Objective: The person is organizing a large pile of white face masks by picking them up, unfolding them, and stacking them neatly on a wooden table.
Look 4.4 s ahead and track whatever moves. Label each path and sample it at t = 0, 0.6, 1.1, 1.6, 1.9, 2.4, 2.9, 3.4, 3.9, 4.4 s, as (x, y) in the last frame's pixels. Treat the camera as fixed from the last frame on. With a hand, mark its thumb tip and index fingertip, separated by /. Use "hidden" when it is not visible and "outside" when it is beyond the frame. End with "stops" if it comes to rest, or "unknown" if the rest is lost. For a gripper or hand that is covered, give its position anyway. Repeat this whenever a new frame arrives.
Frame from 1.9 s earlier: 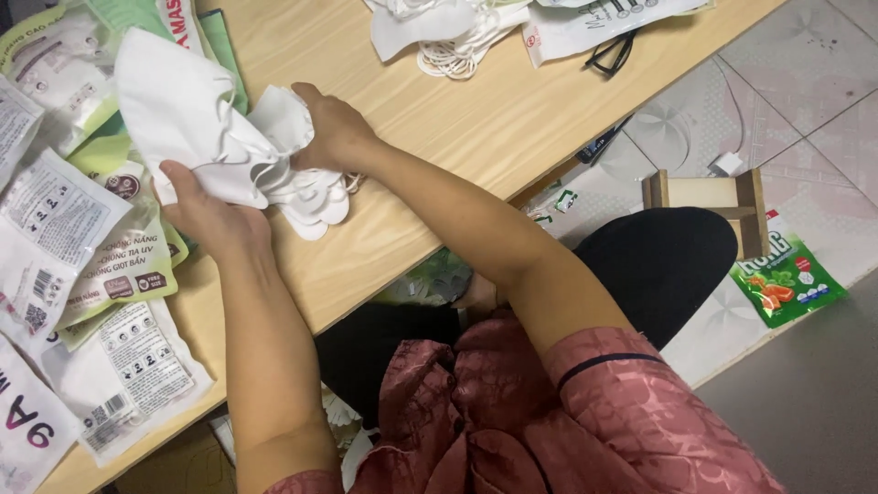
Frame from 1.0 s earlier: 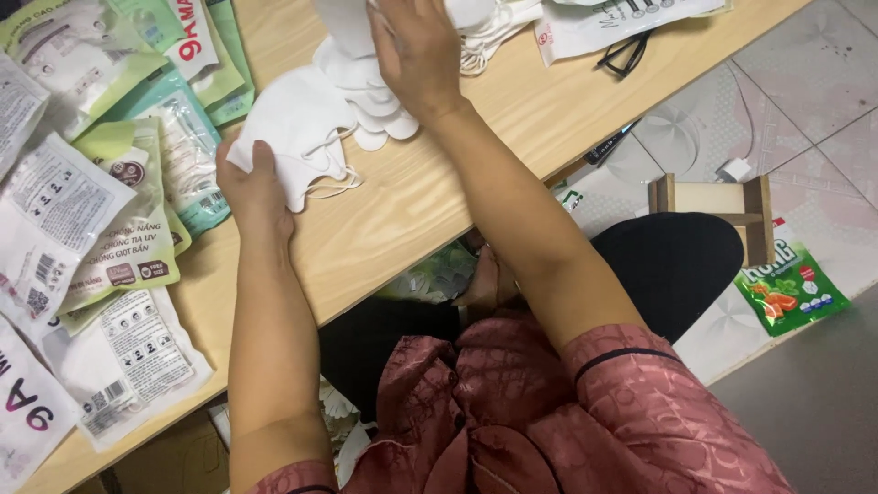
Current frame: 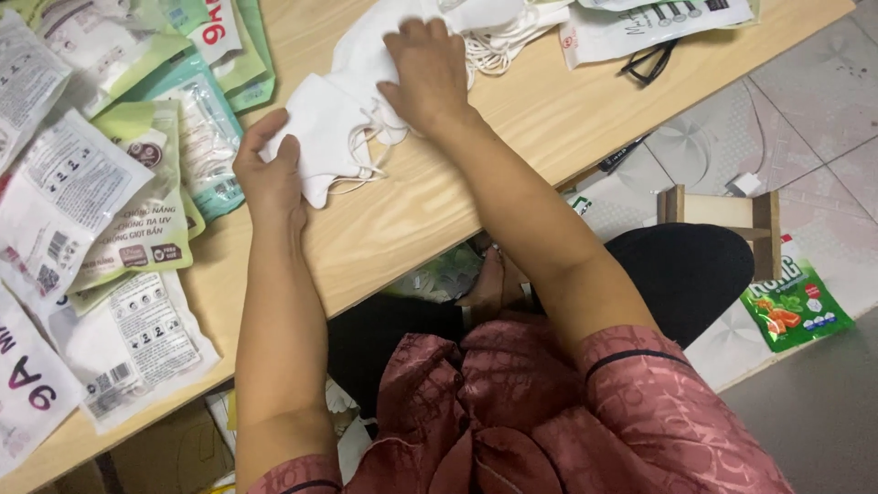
small stack of white face masks: (324, 140) (329, 138) (318, 146) (330, 141) (328, 139) (289, 134) (322, 159) (323, 147) (324, 153) (320, 154)
white face mask: (381, 44) (337, 29) (311, 115) (328, 121) (324, 120) hidden hidden hidden hidden hidden
white face mask: hidden hidden (396, 38) (386, 46) (348, 22) (284, 109) hidden hidden hidden hidden
white face mask: hidden hidden hidden hidden hidden (337, 47) (321, 147) (321, 134) hidden hidden
white face mask: hidden hidden hidden hidden hidden hidden (383, 54) (378, 45) (328, 126) (324, 140)
left hand: (291, 146)/(282, 117) (290, 145)/(294, 128) (291, 145)/(272, 120) (298, 147)/(301, 128) (278, 131)/(296, 126) (243, 136)/(246, 115) (283, 148)/(288, 140) (292, 151)/(257, 105) (289, 135)/(289, 138) (282, 143)/(282, 147)
right hand: (382, 76)/(386, 38) (379, 28)/(371, 12) (342, 89)/(334, 84) (412, 77)/(411, 64) (375, 45)/(373, 28) (362, 78)/(367, 69) (369, 77)/(388, 34) (422, 3)/outside (346, 80)/(341, 55) (399, 113)/(397, 70)

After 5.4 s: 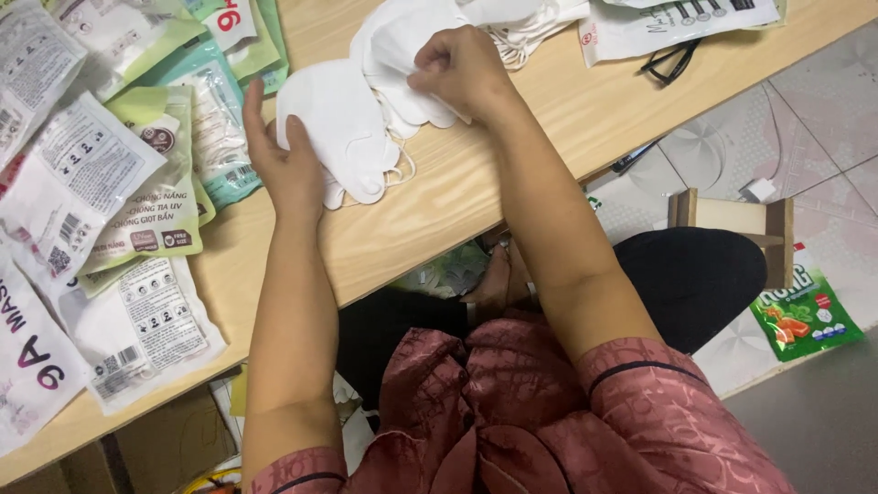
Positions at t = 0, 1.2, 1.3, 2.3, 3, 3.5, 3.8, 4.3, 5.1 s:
white face mask: (412, 44) (346, 118) (347, 118) hidden hidden hidden hidden hidden hidden
white face mask: hidden (405, 36) (405, 36) (326, 109) (331, 107) (331, 105) (337, 106) hidden hidden
white face mask: hidden hidden hidden (407, 33) (407, 33) (402, 33) (394, 28) (322, 96) (339, 101)
white face mask: hidden hidden hidden hidden hidden hidden hidden (402, 42) (369, 23)
left hand: (295, 127)/(262, 81) (309, 131)/(306, 104) (310, 130)/(311, 106) (299, 127)/(283, 103) (302, 125)/(302, 106) (302, 124)/(303, 106) (281, 98)/(307, 100) (302, 131)/(248, 86) (307, 105)/(313, 101)
right hand: (417, 82)/(420, 67) (413, 79)/(421, 59) (417, 71)/(421, 59) (365, 78)/(366, 77) (419, 85)/(420, 77) (427, 58)/(425, 57) (380, 78)/(376, 79) (404, 73)/(409, 54) (391, 64)/(384, 59)

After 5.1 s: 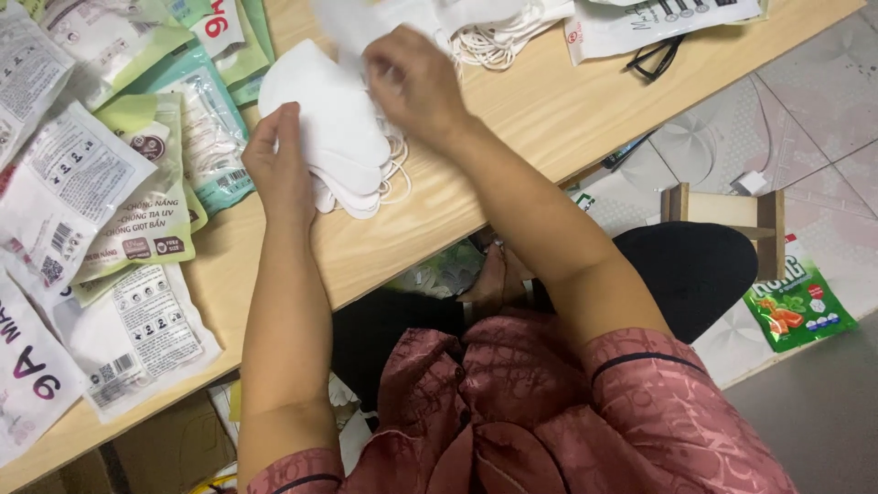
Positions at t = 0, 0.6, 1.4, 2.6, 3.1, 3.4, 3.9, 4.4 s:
small stack of white face masks: (329, 134) (314, 125) (313, 128) (305, 131) (315, 133) (313, 137) (314, 132) (320, 130)
white face mask: (351, 27) (306, 95) hidden hidden hidden hidden hidden hidden
white face mask: hidden hidden (387, 42) (297, 100) (309, 106) hidden hidden hidden
white face mask: hidden hidden hidden (388, 47) (397, 13) (301, 104) (312, 111) (318, 109)
white face mask: hidden hidden hidden hidden hidden (394, 42) (392, 41) (365, 15)
left hand: (292, 112)/(298, 107) (282, 134)/(243, 98) (279, 133)/(280, 113) (275, 136)/(225, 103) (279, 130)/(285, 115) (264, 116)/(281, 112) (285, 132)/(255, 104) (269, 109)/(293, 117)
right hand: (375, 68)/(368, 63) (400, 90)/(402, 68) (405, 97)/(400, 70) (412, 131)/(385, 90) (396, 35)/(386, 13) (349, 143)/(337, 131) (414, 102)/(408, 75) (379, 58)/(372, 38)

